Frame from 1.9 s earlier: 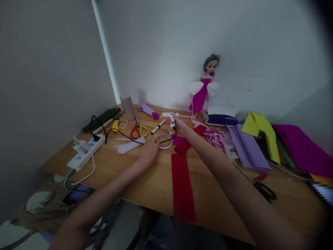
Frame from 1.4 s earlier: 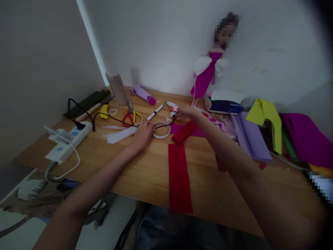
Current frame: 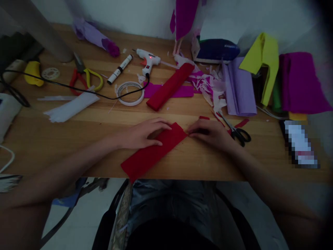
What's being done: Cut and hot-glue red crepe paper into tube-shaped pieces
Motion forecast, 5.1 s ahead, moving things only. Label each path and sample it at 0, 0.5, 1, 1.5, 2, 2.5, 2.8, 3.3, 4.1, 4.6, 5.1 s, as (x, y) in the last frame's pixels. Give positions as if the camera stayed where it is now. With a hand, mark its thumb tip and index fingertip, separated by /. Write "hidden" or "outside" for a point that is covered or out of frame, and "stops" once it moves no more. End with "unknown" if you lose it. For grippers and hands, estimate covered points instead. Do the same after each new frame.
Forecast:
right hand: (190, 136)/(188, 134) (188, 135)/(187, 137) (184, 134)/(186, 135) (184, 133)/(186, 135) (184, 132)/(187, 136) (187, 132)/(188, 137) stops

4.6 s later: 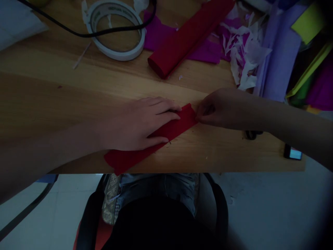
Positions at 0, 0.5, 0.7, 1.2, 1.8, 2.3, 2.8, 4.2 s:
left hand: (170, 139)/(182, 120) (170, 140)/(181, 119) (170, 140)/(181, 119) (170, 140)/(181, 120) (170, 140)/(180, 120) (170, 139)/(180, 120) (161, 125)/(182, 124) (160, 127)/(180, 122)

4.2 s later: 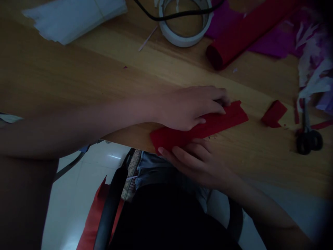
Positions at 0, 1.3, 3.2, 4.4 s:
folded red crepe paper strip: (200, 128) (198, 132) (330, 77) (315, 97)
left hand: (207, 117)/(227, 116) (203, 128)/(212, 108) (229, 78)/(231, 42) (236, 95)/(240, 76)
right hand: (178, 158)/(162, 153) (243, 121)/(245, 115) outside outside

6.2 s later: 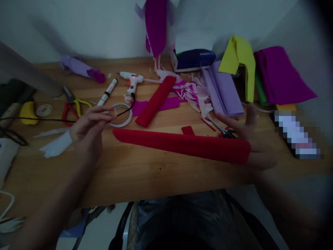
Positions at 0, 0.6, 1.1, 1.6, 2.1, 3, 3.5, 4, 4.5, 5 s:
folded red crepe paper strip: hidden (181, 186) (188, 155) (197, 158) (186, 145) (169, 131) (170, 158) (145, 160) (144, 157) (154, 155)
left hand: (108, 120)/(112, 120) (198, 179)/(193, 173) (195, 143)/(196, 145) (194, 137)/(199, 143) (189, 150)/(197, 145) (163, 135)/(176, 109) (183, 144)/(177, 148) (159, 163)/(157, 147) (145, 177)/(154, 159) (144, 169)/(153, 151)

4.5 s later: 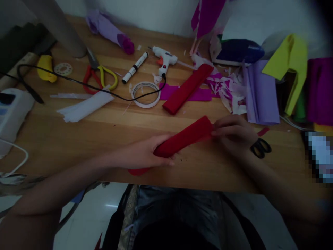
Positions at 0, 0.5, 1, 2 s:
folded red crepe paper strip: (173, 144) (181, 144) (161, 133) (85, 135)
left hand: (177, 164)/(184, 149) (175, 156)/(184, 140) (171, 131)/(172, 132) (74, 162)/(102, 143)
right hand: (213, 131)/(211, 136) (214, 134)/(212, 139) (210, 119)/(208, 117) unknown

